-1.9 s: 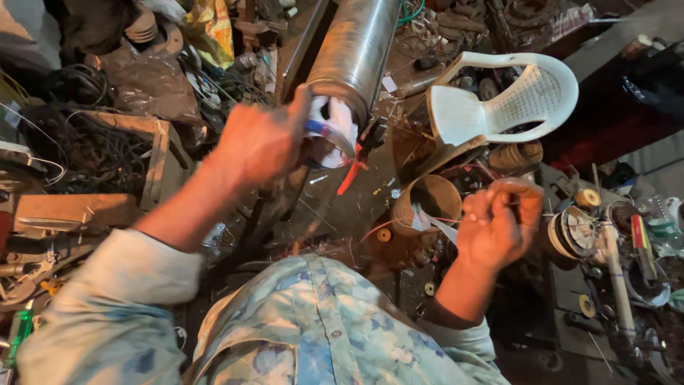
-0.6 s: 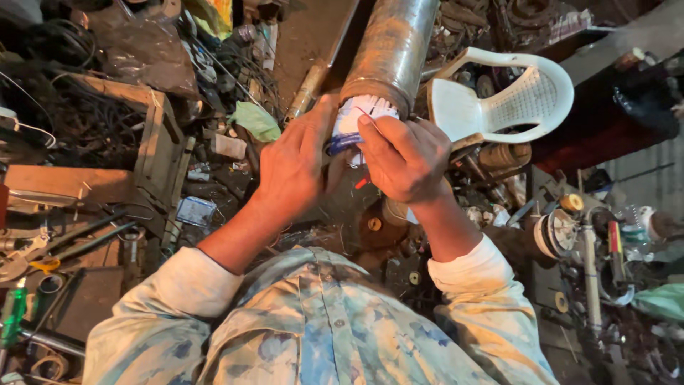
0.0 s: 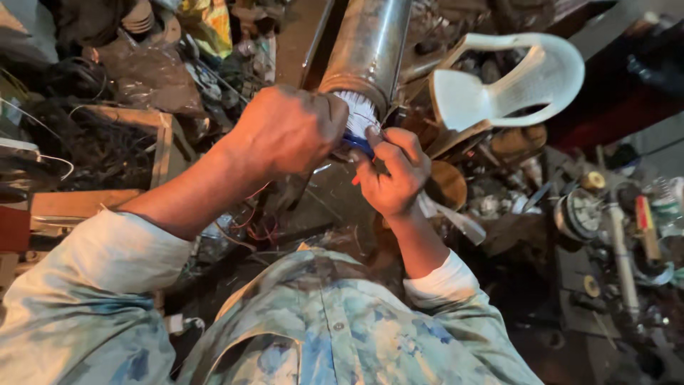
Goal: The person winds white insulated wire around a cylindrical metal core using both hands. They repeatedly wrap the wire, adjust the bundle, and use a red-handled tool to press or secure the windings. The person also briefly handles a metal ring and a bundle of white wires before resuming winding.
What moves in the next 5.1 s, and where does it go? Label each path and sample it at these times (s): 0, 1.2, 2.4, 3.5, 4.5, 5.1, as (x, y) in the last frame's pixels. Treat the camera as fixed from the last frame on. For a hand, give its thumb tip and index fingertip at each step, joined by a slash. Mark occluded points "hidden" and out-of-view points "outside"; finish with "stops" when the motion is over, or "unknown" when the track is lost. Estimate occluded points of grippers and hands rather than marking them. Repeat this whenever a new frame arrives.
steel motor stator with white windings: (363, 59) (337, 58) (337, 58) (333, 51) (378, 48) (360, 45)
thin red binding wire: hidden (349, 190) (351, 155) (373, 126) hidden hidden
left hand: (322, 131)/(317, 116) outside/(352, 360) (341, 197)/(331, 164) (299, 141)/(309, 98) (305, 133)/(294, 132) (323, 155)/(329, 114)
right hand: (361, 146)/(374, 137) (404, 192)/(410, 175) (385, 135)/(389, 139) (398, 134)/(398, 130) (348, 149)/(374, 141) (339, 152)/(344, 135)

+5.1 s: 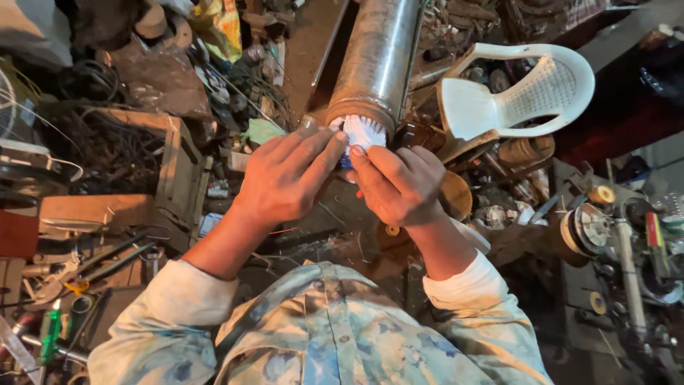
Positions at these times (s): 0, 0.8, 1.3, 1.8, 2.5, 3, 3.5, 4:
steel motor stator with white windings: (374, 70) (369, 62) (375, 59) (361, 65) (374, 75) (371, 78) (363, 86) (360, 89)
thin red binding wire: hidden hidden hidden (392, 155) (381, 158) (382, 155) (374, 150) hidden
left hand: (331, 171)/(339, 132) (333, 176)/(343, 136) (336, 179)/(359, 138) (362, 233)/(355, 188) (346, 196)/(360, 192) (349, 183)/(357, 181) (343, 174)/(347, 179) (331, 163)/(336, 164)
right hand: (348, 169)/(354, 153) (354, 172)/(385, 143) (345, 182)/(375, 151) (425, 144)/(426, 137) (391, 161)/(399, 154) (392, 154)/(399, 149) (396, 157)/(380, 147) (371, 139)/(374, 130)

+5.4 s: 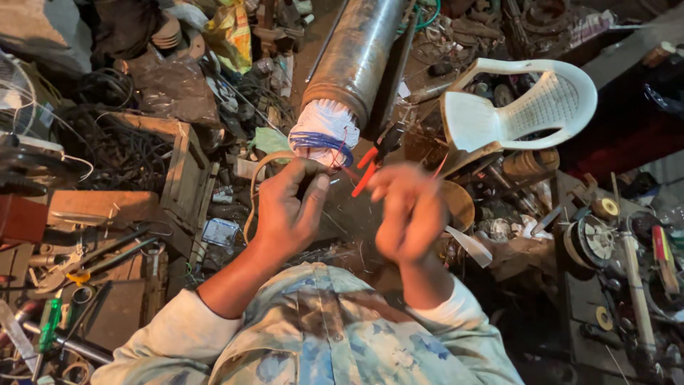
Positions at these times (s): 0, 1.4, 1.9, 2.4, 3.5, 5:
steel motor stator with white windings: (351, 64) (351, 64) (351, 64) (351, 64) (360, 60) (353, 50)
thin red binding wire: (351, 171) (344, 151) (336, 149) hidden (348, 139) (351, 141)
left hand: (321, 176)/(322, 171) (323, 181)/(325, 161) (322, 169)/(322, 158) (337, 182)/(333, 159) (339, 160)/(333, 151) (301, 175)/(300, 166)
right hand: (394, 182)/(389, 184) (372, 126)/(366, 123) (328, 172)/(326, 157) (349, 183)/(349, 178) (348, 160)/(347, 145) (372, 138)/(369, 138)

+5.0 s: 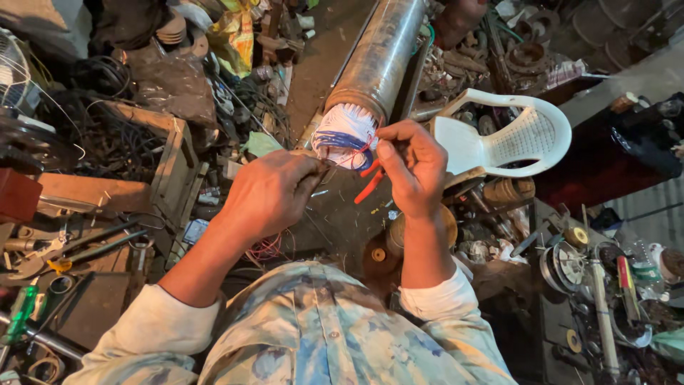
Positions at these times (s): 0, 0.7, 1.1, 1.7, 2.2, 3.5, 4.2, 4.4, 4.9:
steel motor stator with white windings: (376, 64) (374, 73) (372, 68) (371, 81) (367, 66) (367, 66) (367, 60) stops
left hand: (315, 175)/(315, 167) (310, 157)/(327, 118) (325, 149)/(347, 105) (323, 154)/(344, 123) (343, 179)/(336, 147) (329, 164)/(330, 165) (338, 176)/(339, 159) (339, 169)/(338, 156) (326, 170)/(330, 158)
right hand: (385, 147)/(382, 146) (348, 163)/(365, 167) (349, 169)/(368, 176) (358, 165)/(374, 162) (355, 163)/(377, 149) (377, 138)/(376, 136) (371, 159)/(370, 162) (370, 144)/(366, 158) (365, 146)/(374, 149)

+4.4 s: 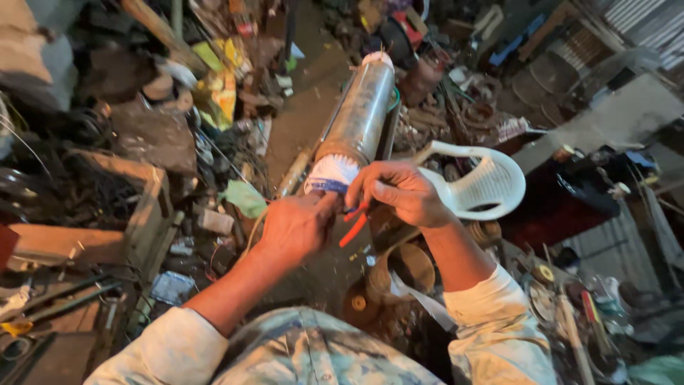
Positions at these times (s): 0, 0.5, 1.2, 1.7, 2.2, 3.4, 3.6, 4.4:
steel motor stator with white windings: (359, 118) (362, 121) (375, 127) (375, 127) (382, 129) (385, 118) stops
left hand: (333, 216)/(332, 205) (322, 218)/(325, 207) (362, 221)/(365, 211) (343, 211)/(340, 200) (338, 214)/(336, 200) (346, 240)/(345, 235) (364, 264)/(365, 247) (347, 180)/(342, 181)
right hand: (367, 193)/(363, 206) (362, 196)/(369, 198) (374, 215)/(376, 214) (350, 188)/(349, 197) (340, 183)/(345, 191) (382, 162)/(389, 167) (369, 224)/(373, 226) (352, 244)/(355, 257)

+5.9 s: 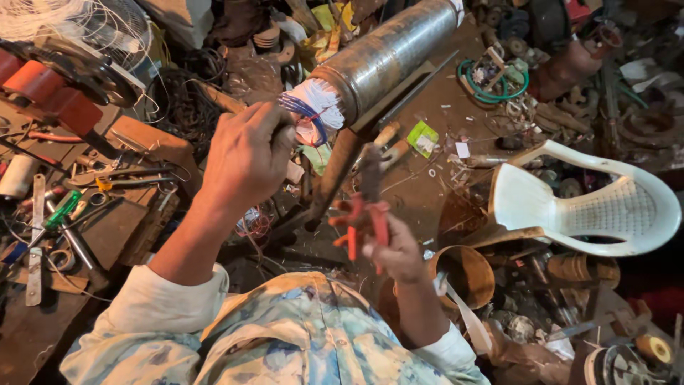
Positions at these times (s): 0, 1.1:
thin red binding wire: (312, 115) (297, 116)
red-handled pliers: (368, 205) (324, 171)
left hand: (294, 131)/(290, 125) (295, 147)/(295, 131)
right hand: (368, 242)/(353, 200) (329, 216)/(314, 202)

